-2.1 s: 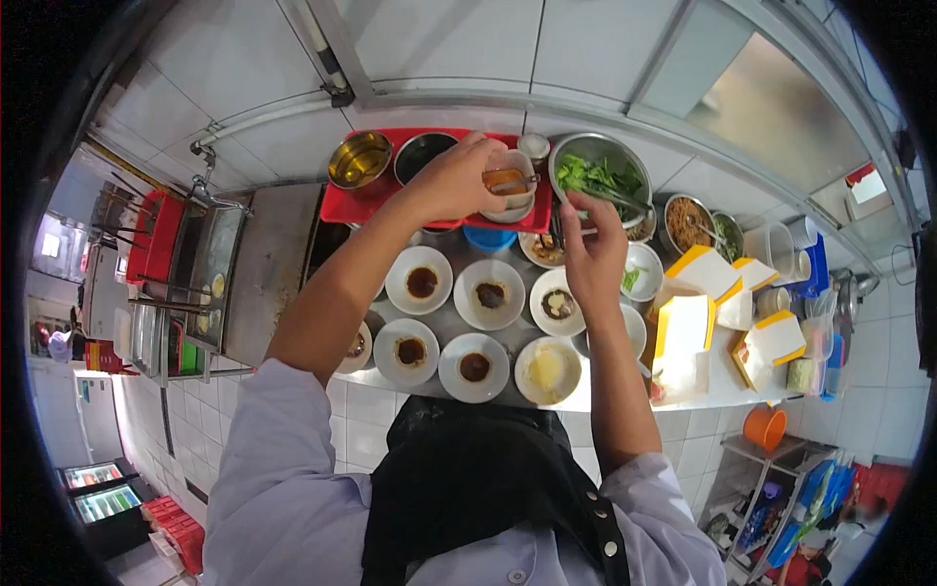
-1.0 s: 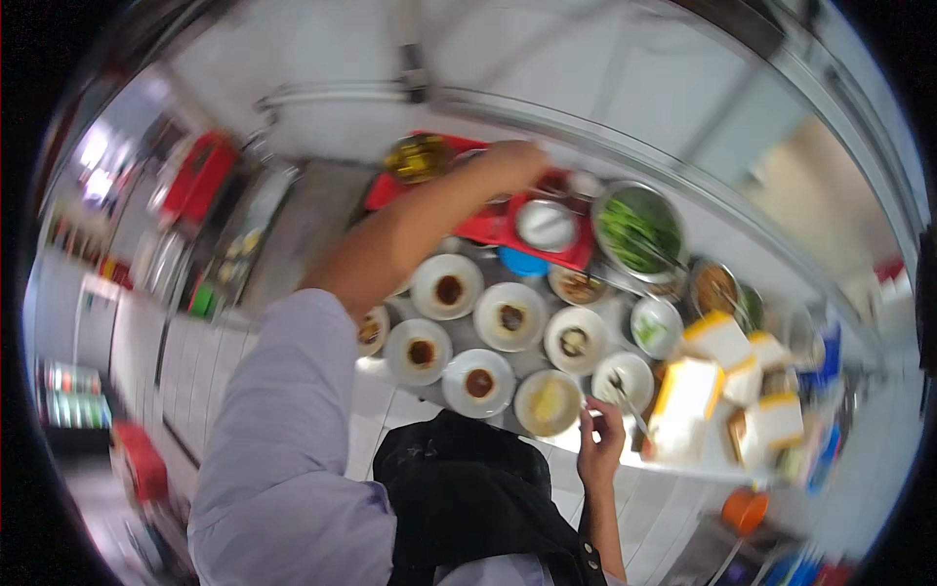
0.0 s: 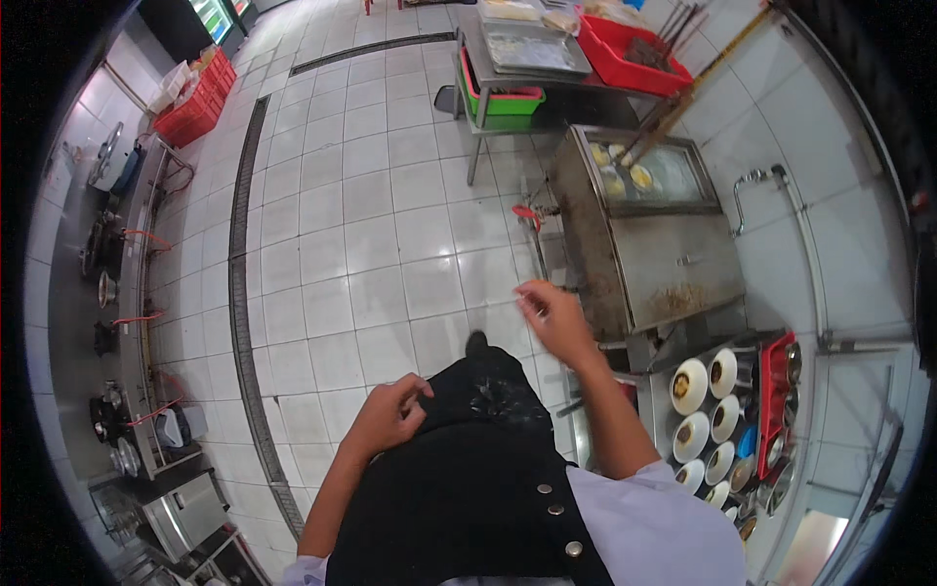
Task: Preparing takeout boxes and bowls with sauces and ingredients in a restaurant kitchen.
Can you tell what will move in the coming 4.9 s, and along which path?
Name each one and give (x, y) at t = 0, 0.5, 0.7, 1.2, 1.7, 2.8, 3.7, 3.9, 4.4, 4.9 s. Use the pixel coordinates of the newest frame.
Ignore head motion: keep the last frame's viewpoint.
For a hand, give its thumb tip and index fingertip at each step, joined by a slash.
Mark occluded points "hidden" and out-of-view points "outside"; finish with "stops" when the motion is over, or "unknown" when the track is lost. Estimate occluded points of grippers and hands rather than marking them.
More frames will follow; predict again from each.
metal strainer basket with long wooden handle: hidden (656, 73) (656, 73) (654, 73) outside (318, 72) (340, 65) (343, 61) stops
pink and green plastic vegetable basket: (495, 94) (495, 94) (495, 94) (495, 94) (495, 94) (459, 92) stops
left hand: (420, 405)/(426, 394) (336, 344)/(336, 351) (341, 296)/(342, 308) (324, 204)/(322, 215) outside (329, 43)/(321, 54) (354, 38)/(346, 48) (358, 35)/(351, 44) stops
right hand: (524, 301)/(523, 290) (661, 66)/(668, 74) (676, 57)/(691, 75) (689, 59)/(695, 69) outside (431, 85)/(441, 90) (446, 98)/(463, 103) (451, 110)/(453, 112) (451, 106)/(462, 110) (451, 103)/(456, 105)

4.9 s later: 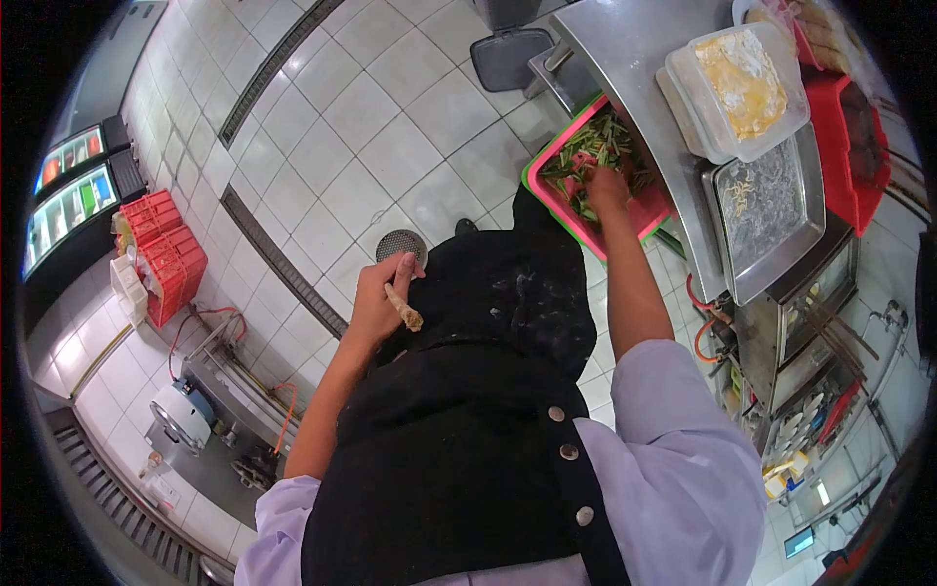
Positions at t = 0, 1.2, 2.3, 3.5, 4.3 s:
metal strainer basket with long wooden handle: (401, 259) (406, 261) (499, 200) (404, 248) (408, 234)
left hand: (411, 254)/(414, 274) (420, 254)/(421, 277) (510, 192)/(504, 220) (402, 237)/(425, 263) (405, 221)/(431, 248)
right hand: (586, 180)/(591, 174) (560, 168)/(569, 158) (619, 198)/(622, 180) (581, 116)/(602, 96) (614, 119)/(626, 114)

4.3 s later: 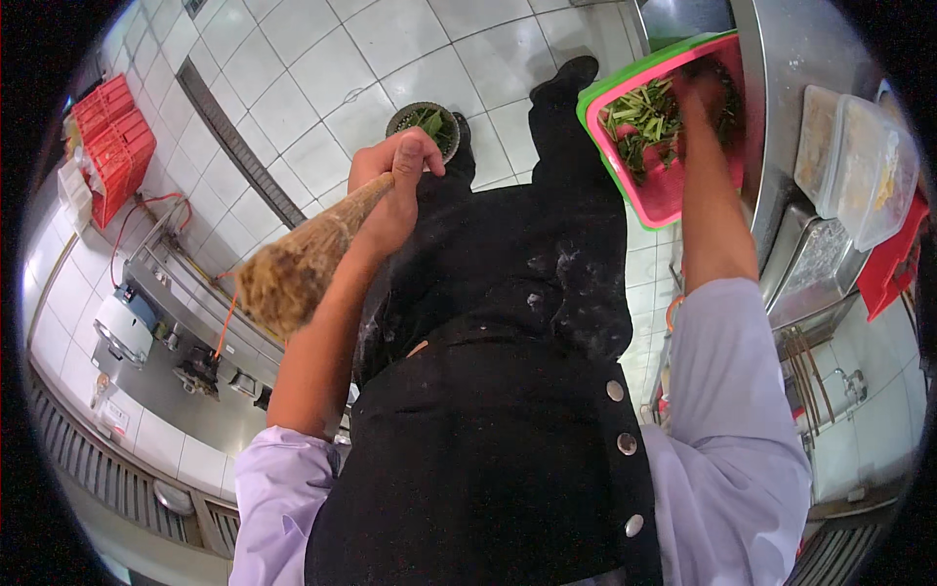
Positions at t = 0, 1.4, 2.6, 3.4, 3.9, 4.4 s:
metal strainer basket with long wooden handle: (419, 141) (470, 98) (735, 216) (746, 234) (748, 223) (594, 140)
left hand: (423, 124)/(447, 166) (454, 95)/(463, 145) (784, 212)/(736, 214) (760, 253)/(705, 235) (764, 255)/(663, 225) (559, 188)/(477, 206)
right hand: (695, 76)/(708, 78) (709, 123)/(731, 123) (706, 187)/(729, 168) (660, 165)/(654, 153) (678, 175)/(676, 162) (655, 104)/(675, 99)

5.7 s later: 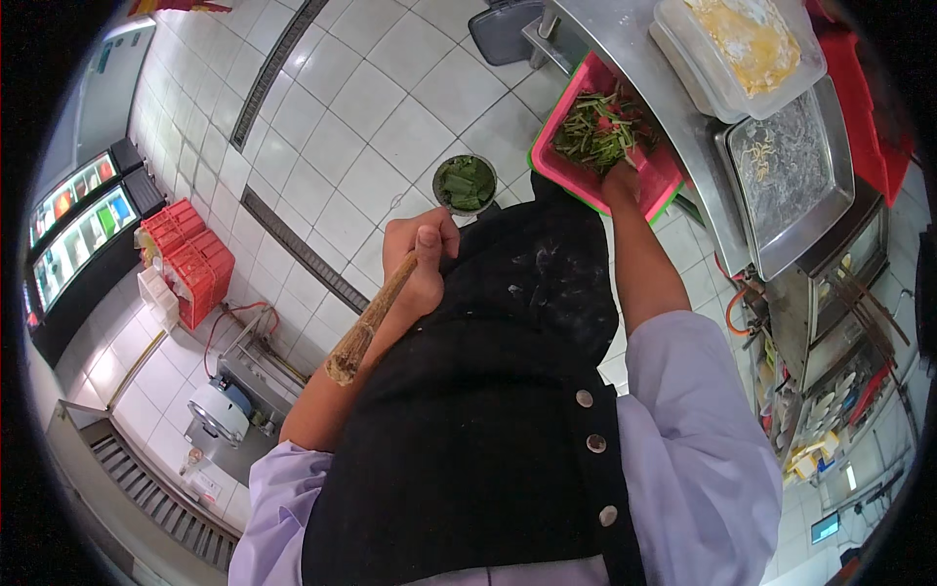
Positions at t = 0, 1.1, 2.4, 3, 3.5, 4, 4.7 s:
metal strainer basket with long wooden handle: (461, 190) (435, 187) (620, 144) (581, 163) (390, 221) (389, 218) (613, 189)
left hand: (424, 225)/(446, 250) (420, 215)/(443, 245) (657, 136)/(611, 169) (578, 162)/(549, 199) (383, 231)/(420, 254) (385, 222)/(416, 253) (603, 185)/(562, 207)
right hand: (608, 168)/(621, 168) (584, 127)/(594, 122) (595, 140)/(603, 136) (608, 145)/(602, 140) (619, 133)/(630, 118) (625, 124)/(636, 123) (610, 155)/(610, 130)

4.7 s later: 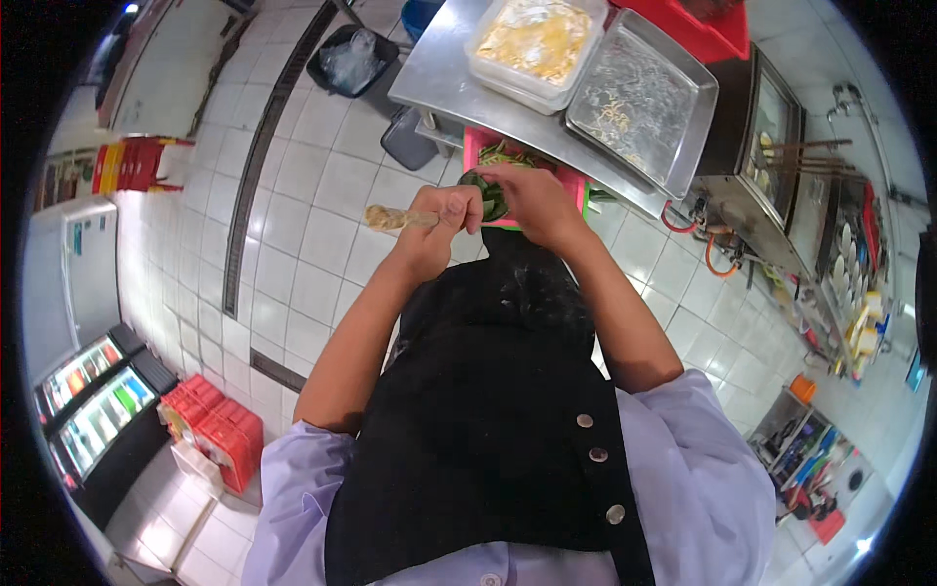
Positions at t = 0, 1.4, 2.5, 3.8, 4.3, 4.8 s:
metal strainer basket with long wooden handle: (480, 198) (660, 241) (795, 91) (763, 114) stops
long metal chopsticks: hidden hidden (832, 280) (796, 148) (785, 138) (789, 143)
left hand: (460, 195)/(466, 231) (693, 265)/(701, 266) (836, 82)/(831, 86) (793, 104)/(789, 102) (790, 104)/(789, 90) (779, 158)/(774, 150)
right hand: (500, 186)/(491, 170) (742, 330)/(740, 330) (832, 312)/(828, 313) (804, 162)/(799, 167) (796, 154)/(792, 157) (799, 149)/(794, 152)

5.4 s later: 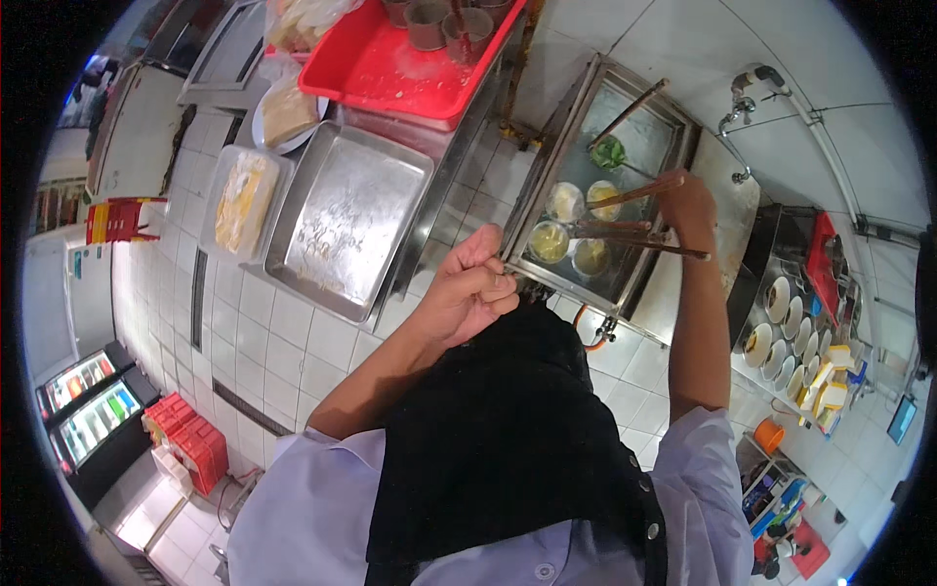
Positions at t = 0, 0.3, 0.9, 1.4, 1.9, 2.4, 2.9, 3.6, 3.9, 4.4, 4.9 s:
long metal chopsticks: hidden hidden hidden (660, 193) (674, 337) (617, 299) (622, 295) (619, 302) (618, 300) (607, 298) (633, 262)
left hand: (501, 286)/(477, 262) (517, 372)/(499, 327) (487, 367)/(468, 369) (470, 307)/(455, 322) (577, 275)/(577, 189) (638, 235)/(619, 234) (630, 235)/(609, 237) (635, 236)/(612, 239) (635, 237)/(613, 239) (639, 240)/(616, 243) (614, 281)/(597, 275)
right hand: (662, 183)/(663, 183) (662, 182)/(665, 179) (663, 196)/(664, 192) (672, 199)/(670, 198) (694, 373)/(692, 366) (614, 312)/(611, 309) (631, 324)/(628, 320) (635, 342)/(626, 335) (628, 338)/(626, 331) (623, 340)/(614, 336) (648, 310)/(645, 304)

